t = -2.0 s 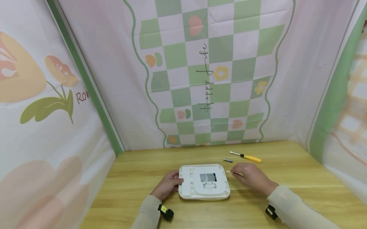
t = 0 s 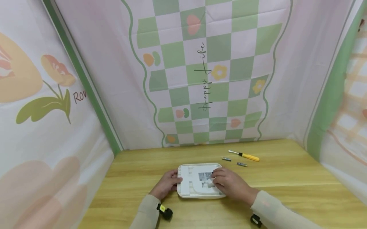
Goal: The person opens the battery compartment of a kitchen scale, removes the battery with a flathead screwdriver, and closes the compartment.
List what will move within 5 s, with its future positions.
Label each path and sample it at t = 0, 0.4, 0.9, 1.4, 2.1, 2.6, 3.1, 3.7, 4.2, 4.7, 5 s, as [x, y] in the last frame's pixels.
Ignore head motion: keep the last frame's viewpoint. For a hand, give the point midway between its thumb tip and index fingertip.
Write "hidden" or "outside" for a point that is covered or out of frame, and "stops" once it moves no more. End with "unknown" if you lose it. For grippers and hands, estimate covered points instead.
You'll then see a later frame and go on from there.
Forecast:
right hand: [221, 184] [218, 186] [215, 186] [214, 187] [215, 187] [215, 186] [214, 181] stops

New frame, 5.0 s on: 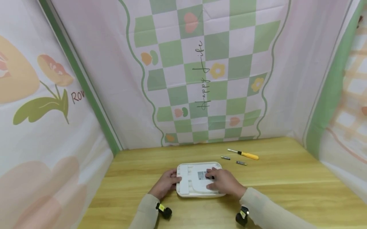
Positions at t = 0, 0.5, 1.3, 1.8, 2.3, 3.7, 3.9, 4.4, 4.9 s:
left hand: [189, 173] [189, 174] [188, 173] [189, 172] [187, 174] [188, 172] [188, 171] [185, 168] [185, 166]
right hand: [213, 182] [214, 183] [217, 179] [226, 168] [229, 166] [227, 169] [228, 167] [229, 165] [230, 163]

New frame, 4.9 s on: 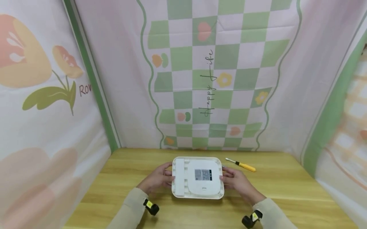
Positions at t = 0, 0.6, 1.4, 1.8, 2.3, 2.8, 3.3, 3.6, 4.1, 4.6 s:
yellow and white kitchen scale: [198, 177] [197, 176] [196, 176] [196, 176] [197, 179] [197, 182] [197, 185] stops
left hand: [183, 170] [183, 169] [183, 174] [182, 176] [183, 179] [184, 182] [183, 186] [183, 186] [186, 186] [187, 185]
right hand: [228, 171] [227, 171] [226, 176] [226, 177] [226, 180] [227, 182] [223, 186] [224, 185] [224, 182] [221, 183]

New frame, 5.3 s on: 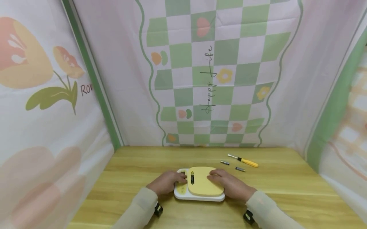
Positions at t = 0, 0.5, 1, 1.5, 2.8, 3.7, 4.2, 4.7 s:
left hand: [190, 182] [192, 185] [188, 181] [189, 171] [192, 170] [189, 170] [190, 168] [193, 169]
right hand: [221, 180] [219, 182] [227, 181] [229, 182] [225, 193] [228, 201] stops

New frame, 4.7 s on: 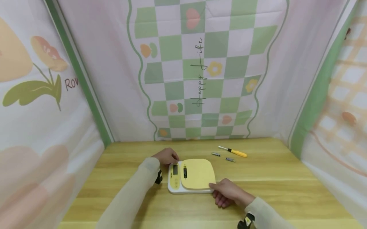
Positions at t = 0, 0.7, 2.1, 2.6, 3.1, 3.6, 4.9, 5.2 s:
left hand: [186, 162] [183, 164] [176, 173] [177, 177] [175, 176] [175, 178] [176, 186] [176, 187]
right hand: [219, 191] [219, 190] [220, 182] [221, 180] [220, 178] [220, 173] [215, 166] [213, 163]

